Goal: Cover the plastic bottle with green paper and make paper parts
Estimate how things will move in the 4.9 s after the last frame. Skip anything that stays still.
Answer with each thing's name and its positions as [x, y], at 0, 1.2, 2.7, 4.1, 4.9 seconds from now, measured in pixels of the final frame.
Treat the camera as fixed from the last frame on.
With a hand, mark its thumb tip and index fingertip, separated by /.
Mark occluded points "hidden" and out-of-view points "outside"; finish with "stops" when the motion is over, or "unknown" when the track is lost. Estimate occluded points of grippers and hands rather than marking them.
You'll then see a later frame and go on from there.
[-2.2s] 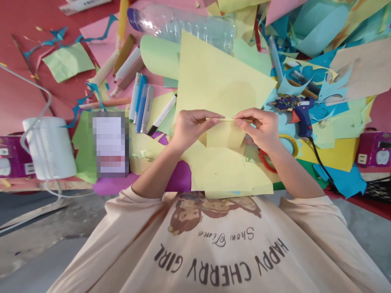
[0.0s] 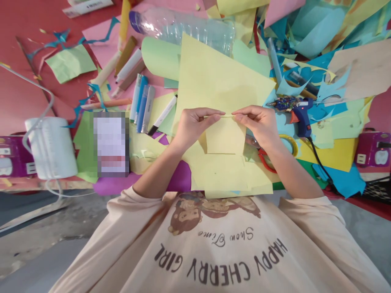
right hand: [233, 116]/[232, 117] [228, 122]/[229, 122] [231, 121]/[230, 119] [229, 120]/[227, 119] [227, 123]/[227, 119]

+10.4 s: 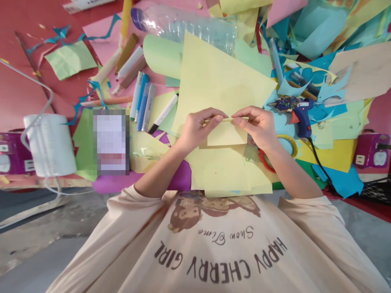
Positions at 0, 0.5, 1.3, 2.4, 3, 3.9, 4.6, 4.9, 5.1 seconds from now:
small yellow paper piece: [227, 133] [226, 130] [226, 128] [226, 123] [240, 123] [236, 123] stops
left hand: [224, 116]/[226, 119] [222, 119]/[227, 118] [222, 122]/[225, 121] [222, 120]/[217, 107] [234, 143]/[229, 122] [234, 152]/[227, 97] [233, 151]/[230, 103] stops
right hand: [233, 120]/[232, 120] [232, 121]/[230, 119] [235, 123]/[231, 122] [231, 120]/[231, 119] [231, 120]/[235, 126] [229, 119]/[233, 132] [225, 127]/[230, 132] [227, 126]/[228, 134] [226, 128]/[229, 135]

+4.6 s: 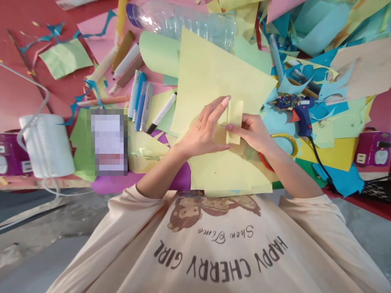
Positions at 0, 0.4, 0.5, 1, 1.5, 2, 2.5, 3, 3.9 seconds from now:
small yellow paper piece: [234, 122] [234, 124] [233, 125] [231, 121] [230, 120] [227, 123] [223, 119] stops
blue hot glue gun: [300, 108] [300, 108] [300, 108] [300, 108] [300, 108] [300, 108] [300, 108] [306, 104] [317, 114]
left hand: [233, 151]/[229, 102] [233, 153]/[231, 100] [233, 152]/[229, 100] [232, 146]/[233, 107] [223, 118]/[228, 114] [223, 124]/[222, 126] [225, 119]/[218, 122] [220, 121]/[219, 123] [221, 119]/[218, 121]
right hand: [224, 126]/[229, 131] [226, 126]/[227, 133] [225, 127]/[228, 135] [222, 130]/[238, 134] [223, 127]/[233, 134] [221, 131]/[235, 138] [302, 120]/[302, 112] [300, 125]/[307, 114] [299, 132]/[306, 127]

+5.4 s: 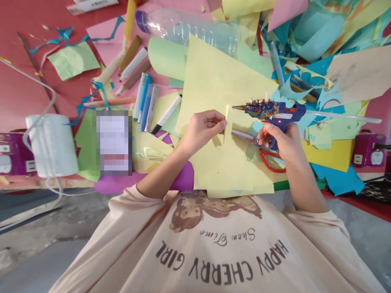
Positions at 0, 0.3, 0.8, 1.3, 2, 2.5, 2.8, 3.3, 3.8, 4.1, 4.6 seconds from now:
small yellow paper piece: [228, 124] [227, 122] [226, 120] [225, 119] [222, 117] [221, 115] [220, 114] [217, 113] [219, 113] [222, 115] [226, 116]
blue hot glue gun: [277, 117] [274, 120] [271, 125] [269, 131] [266, 137] [264, 140] [263, 139] [305, 120] stops
left hand: [226, 124]/[224, 125] [225, 123]/[224, 124] [224, 120]/[222, 123] [224, 118]/[221, 120] [224, 114]/[219, 119] [223, 112]/[217, 118] [224, 113]/[217, 117] [221, 111]/[215, 115] [223, 111]/[216, 116] [225, 113]/[217, 118] [225, 115]/[220, 116]
right hand: [263, 123]/[262, 136] [261, 127]/[262, 139] [258, 132]/[261, 144] [256, 138]/[259, 146] [255, 145]/[260, 154] [254, 148]/[258, 156] [252, 148]/[257, 156] [294, 132]/[299, 130] [314, 113]/[307, 121] [230, 133]/[231, 126] [229, 124]/[237, 124]

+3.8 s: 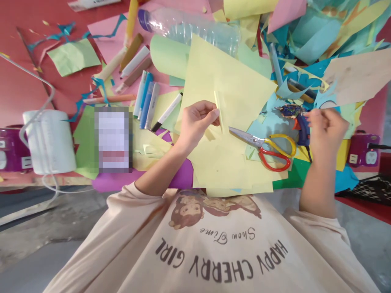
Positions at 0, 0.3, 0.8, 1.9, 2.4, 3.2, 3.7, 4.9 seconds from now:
small yellow paper piece: [220, 112] [222, 113] [226, 114] [230, 120] [231, 121] [230, 122] [233, 118] [229, 121]
left hand: [223, 109]/[217, 115] [225, 111]/[218, 116] [226, 113]/[220, 115] [227, 122]/[224, 123] [230, 125]/[224, 102] [229, 125]/[224, 102] [229, 121]/[228, 116] [230, 125]/[234, 116]
right hand: [311, 113]/[305, 121] [230, 131]/[231, 125] [229, 123]/[237, 123] [234, 122]/[237, 122] stops

